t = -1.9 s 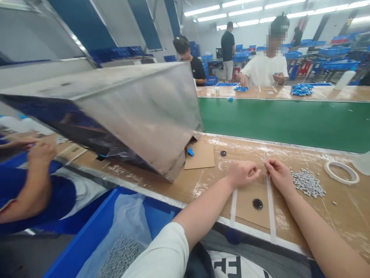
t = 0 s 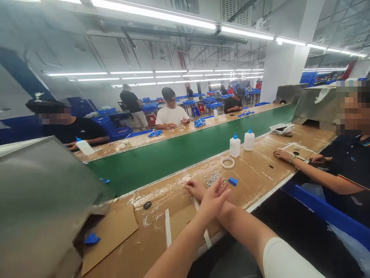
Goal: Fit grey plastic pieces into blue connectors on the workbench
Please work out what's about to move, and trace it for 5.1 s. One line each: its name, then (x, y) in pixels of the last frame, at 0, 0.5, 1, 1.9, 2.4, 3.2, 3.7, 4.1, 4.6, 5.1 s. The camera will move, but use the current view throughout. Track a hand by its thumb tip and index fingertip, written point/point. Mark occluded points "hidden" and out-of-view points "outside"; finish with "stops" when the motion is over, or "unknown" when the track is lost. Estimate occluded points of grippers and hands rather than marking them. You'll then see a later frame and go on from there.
blue plastic connector: hidden hidden hidden hidden (161, 188) (163, 196) (166, 203) (168, 207) (169, 206) (175, 203)
small grey plastic piece: hidden hidden hidden hidden hidden (186, 193) (190, 210) (193, 224) (188, 202) (187, 200)
left hand: (230, 193)/(226, 180) (178, 200)/(181, 199) (135, 178)/(121, 177) (140, 171)/(138, 170) (165, 192)/(165, 190) (172, 197)/(176, 194) (178, 201)/(181, 199) (180, 205)/(183, 200) (181, 204)/(184, 201) (184, 204)/(186, 202)
right hand: (182, 187)/(184, 189) (184, 188)/(185, 192) (184, 188)/(185, 192) (183, 186)/(185, 192) (183, 188)/(185, 191) (184, 192)/(188, 195) (188, 209)/(194, 212) (193, 221)/(198, 223) (187, 200)/(192, 202) (185, 197)/(190, 199)

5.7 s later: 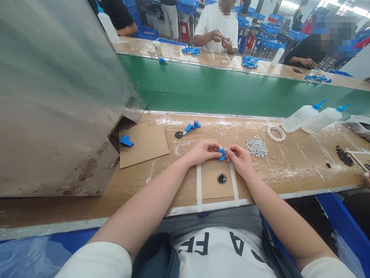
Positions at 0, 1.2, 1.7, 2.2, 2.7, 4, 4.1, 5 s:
blue plastic connector: (222, 154) (221, 149) (249, 155) (313, 162) stops
blue plastic connector: (189, 128) (189, 128) (189, 128) (203, 133) (217, 151) (219, 158) (220, 156) (218, 160)
small grey plastic piece: hidden hidden hidden hidden hidden (232, 151) (227, 150) (224, 154)
left hand: (225, 157)/(223, 154) (224, 152)/(222, 149) (209, 142)/(207, 134) (200, 136)/(204, 132) (217, 151)/(219, 148) (221, 153)/(226, 154) (223, 153)/(226, 155) (224, 150)/(220, 160)
right hand: (226, 150)/(226, 153) (226, 154)/(220, 145) (249, 155)/(246, 151) (265, 159)/(262, 160) (255, 158)/(254, 162) (234, 150)/(233, 153) (229, 149)/(227, 152) (227, 152)/(224, 154)

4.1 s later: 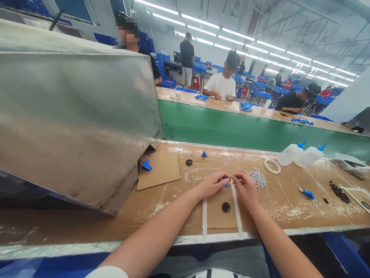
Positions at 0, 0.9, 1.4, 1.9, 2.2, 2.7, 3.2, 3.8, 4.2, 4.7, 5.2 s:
small grey plastic piece: (231, 178) (229, 181) (228, 177) (229, 176) (229, 178) (229, 180) (231, 179) (227, 175) (230, 180) (230, 180) (231, 201)
left hand: (228, 181)/(230, 183) (229, 178)/(226, 187) (227, 176)/(228, 181) (228, 177)/(228, 182) (228, 178)/(228, 181) (228, 180)/(228, 184) (228, 179)/(230, 181) (226, 176)/(228, 180) (227, 182)/(228, 186) (228, 180)/(229, 184) (228, 182)/(230, 175)
right hand: (233, 177)/(232, 180) (232, 180)/(229, 182) (231, 178)/(228, 178) (232, 178)/(228, 177) (230, 177)/(229, 179) (230, 180)/(229, 182) (233, 177)/(232, 181) (231, 179)/(226, 175) (231, 181)/(230, 183) (230, 179)/(230, 182) (234, 200)/(232, 202)

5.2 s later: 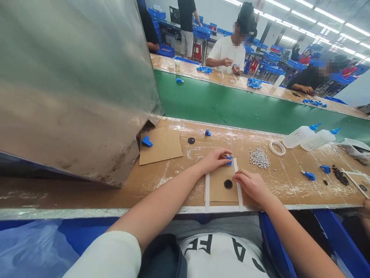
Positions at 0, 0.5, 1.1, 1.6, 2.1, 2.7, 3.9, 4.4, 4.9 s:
blue plastic connector: (229, 161) (229, 159) (229, 163) (230, 164) (230, 162) (230, 159) (319, 186) stops
blue plastic connector: (208, 133) (208, 133) (208, 133) (208, 133) (208, 133) (208, 133) (229, 154) (225, 156) (230, 152)
small grey plastic piece: (232, 179) (231, 182) (234, 160) hidden hidden hidden hidden hidden hidden
small grey plastic piece: hidden hidden hidden hidden hidden hidden hidden (270, 168) (234, 158)
left hand: (231, 161)/(233, 155) (233, 161)/(231, 160) (233, 163)/(230, 161) (233, 163)/(230, 162) (233, 161)/(230, 161) (233, 160)/(229, 157) (231, 155)/(223, 148) (227, 154)/(228, 156) (233, 160)/(233, 155)
right hand: (236, 178)/(234, 179) (236, 181)/(233, 182) (235, 159)/(234, 162) (234, 159)/(233, 162) (235, 161)/(230, 158) (231, 164)/(232, 150) (283, 168)/(279, 169) (273, 169)/(271, 171) (236, 157)/(234, 161)

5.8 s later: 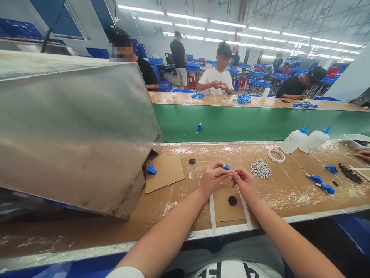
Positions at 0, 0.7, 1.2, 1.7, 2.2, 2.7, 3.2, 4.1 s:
blue plastic connector: (226, 167) (226, 166) (229, 175) (231, 177) (232, 177) (231, 175) (232, 170) (248, 191)
small grey plastic piece: (232, 172) (235, 175) (233, 198) (236, 175) (235, 174) hidden hidden hidden
left hand: (230, 175)/(232, 172) (229, 168)/(229, 168) (233, 176)/(231, 171) (235, 179)/(232, 175) (235, 180)/(232, 175) (234, 178)/(232, 175) (232, 174)/(229, 171) (230, 172)/(230, 172)
right hand: (232, 173)/(232, 175) (235, 174)/(236, 178) (240, 197)/(238, 201) (238, 172)/(239, 176) (236, 173)/(236, 177) (237, 175)/(232, 174) (232, 179)/(229, 168) (250, 201)/(246, 197)

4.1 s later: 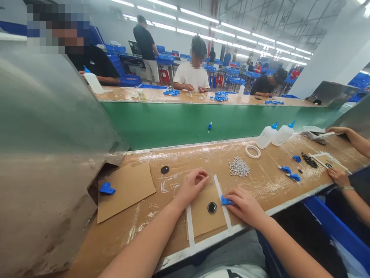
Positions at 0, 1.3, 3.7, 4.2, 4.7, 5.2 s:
blue plastic connector: (226, 201) (287, 177) stops
blue plastic connector: (210, 127) (186, 162) (172, 198) (177, 194) (185, 193) (188, 197)
small grey plastic piece: hidden hidden (206, 180) (212, 178) (216, 205) (213, 178)
left hand: (209, 178)/(209, 177) (197, 164)/(200, 157) (208, 180)/(209, 181) (209, 178)/(208, 180) (211, 182)/(210, 176) (212, 185)/(207, 180)
right hand: (231, 205)/(227, 201) (203, 156)/(203, 152) (207, 181)/(209, 180) (212, 178)/(213, 181) (218, 205)/(216, 207) (215, 178)/(215, 181)

